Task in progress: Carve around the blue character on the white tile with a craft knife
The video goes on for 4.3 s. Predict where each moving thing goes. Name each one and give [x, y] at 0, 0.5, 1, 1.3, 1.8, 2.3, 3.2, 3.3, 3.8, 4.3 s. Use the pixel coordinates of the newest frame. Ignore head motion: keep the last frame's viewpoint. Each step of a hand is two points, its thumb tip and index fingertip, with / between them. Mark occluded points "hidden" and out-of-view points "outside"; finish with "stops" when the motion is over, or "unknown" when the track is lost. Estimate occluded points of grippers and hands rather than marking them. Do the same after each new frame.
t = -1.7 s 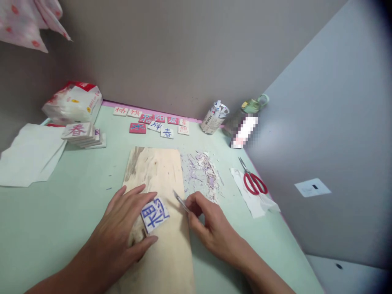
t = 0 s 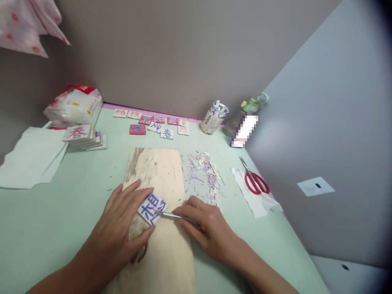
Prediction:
silver craft knife: [177, 217] [187, 210] [186, 210] [185, 210] [186, 210] [187, 209] [184, 216] [182, 217] [170, 213] [166, 208]
left hand: [149, 219]/[152, 193] [143, 220]/[153, 194] [149, 217]/[151, 193] [148, 217]/[153, 194] [150, 218]/[153, 193] [149, 219]/[154, 196] [154, 221]/[156, 200] stops
right hand: [181, 222]/[170, 217] [192, 209]/[179, 207] [190, 210]/[179, 207] [191, 207]/[181, 206] [192, 207]/[181, 207] [192, 208]/[185, 208] [186, 220]/[171, 212] [185, 221]/[169, 211] [184, 227]/[172, 209] [185, 222]/[171, 207]

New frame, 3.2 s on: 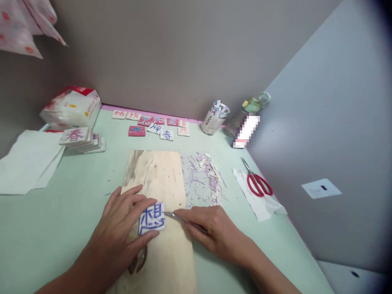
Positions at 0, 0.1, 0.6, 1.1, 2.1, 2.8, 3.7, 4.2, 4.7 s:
white tile with large blue character 想: [152, 218] [152, 217] [152, 217] [152, 217] [152, 217] [154, 221] [150, 212] stops
silver craft knife: [185, 221] [183, 222] [171, 218] [167, 213] [165, 213] [169, 199] [171, 216] [171, 217] [168, 215]
left hand: [153, 226]/[155, 205] [154, 227]/[155, 205] [154, 225]/[155, 205] [156, 224]/[154, 206] [155, 224]/[146, 207] [153, 229]/[150, 210] [154, 222]/[149, 198] [151, 220]/[151, 197] [149, 218]/[152, 198]
right hand: [187, 226]/[171, 217] [185, 227]/[170, 216] [185, 233]/[172, 214] [186, 228]/[171, 212] [182, 226]/[169, 209] [182, 210]/[171, 200] [186, 225]/[173, 216] [187, 224]/[173, 215] [184, 220]/[171, 215]

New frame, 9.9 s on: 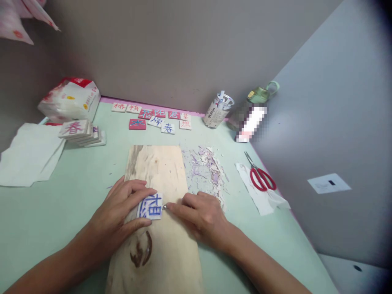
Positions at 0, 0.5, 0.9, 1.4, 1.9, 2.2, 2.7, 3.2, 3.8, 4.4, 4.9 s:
white tile with large blue character 想: [149, 207] [150, 206] [151, 206] [151, 206] [150, 206] [150, 206] [150, 206] [149, 206] [150, 208] [146, 207] [141, 204]
left hand: [149, 212]/[155, 193] [150, 216]/[152, 190] [149, 215]/[150, 189] [150, 216]/[149, 192] [150, 216]/[149, 191] [151, 216]/[151, 191] [149, 215]/[151, 191] [149, 214]/[150, 191] [150, 216]/[151, 190] [157, 217]/[146, 183] [144, 210]/[143, 184]

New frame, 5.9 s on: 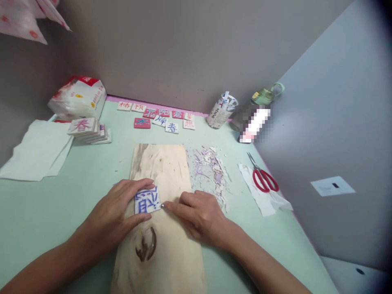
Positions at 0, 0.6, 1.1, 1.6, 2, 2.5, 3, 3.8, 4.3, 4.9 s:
silver craft knife: [162, 205] [165, 205] [164, 202] [162, 201] [161, 201] [161, 200] [162, 198] [181, 194] [189, 200] [168, 214]
left hand: [148, 208]/[151, 183] [148, 208]/[151, 184] [147, 207]/[151, 184] [147, 207]/[151, 184] [148, 207]/[151, 184] [148, 208]/[152, 185] [147, 207]/[151, 184] [134, 209]/[165, 192] [143, 209]/[152, 182] [144, 210]/[147, 180]
right hand: [178, 212]/[166, 206] [179, 210]/[167, 204] [179, 208]/[167, 203] [179, 206]/[167, 201] [178, 206]/[166, 201] [177, 206]/[167, 201] [179, 204]/[167, 200] [196, 198]/[186, 194] [194, 202]/[186, 197] [177, 218]/[169, 212]

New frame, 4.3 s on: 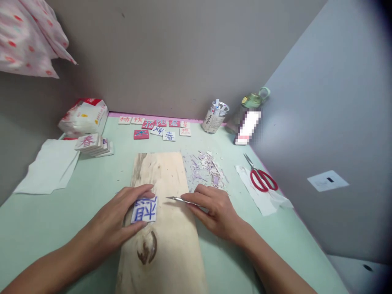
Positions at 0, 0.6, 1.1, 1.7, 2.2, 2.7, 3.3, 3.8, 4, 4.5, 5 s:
white tile with large blue character 想: [145, 210] [145, 208] [145, 209] [145, 209] [145, 209] [146, 208] [144, 209] [146, 209] [145, 208] [145, 209] [135, 197]
silver craft knife: [185, 202] [165, 217] [166, 214] [169, 212] [165, 208] [164, 207] [162, 207] [165, 205] [162, 204] [162, 203] [176, 197]
left hand: [143, 213]/[151, 187] [144, 215]/[146, 186] [146, 216]/[145, 187] [145, 217]/[145, 189] [147, 216]/[147, 188] [147, 216]/[147, 189] [147, 217]/[146, 190] [147, 217]/[147, 192] [147, 217]/[147, 191] [147, 217]/[147, 192] [139, 205]/[146, 178]
right hand: [189, 203]/[182, 199] [174, 220]/[167, 215] [174, 216]/[167, 213] [178, 212]/[171, 210] [173, 209]/[167, 208] [174, 208]/[167, 207] [174, 208]/[165, 207] [175, 207]/[167, 206] [174, 206]/[166, 206] [174, 205]/[167, 206] [187, 200]/[182, 197]

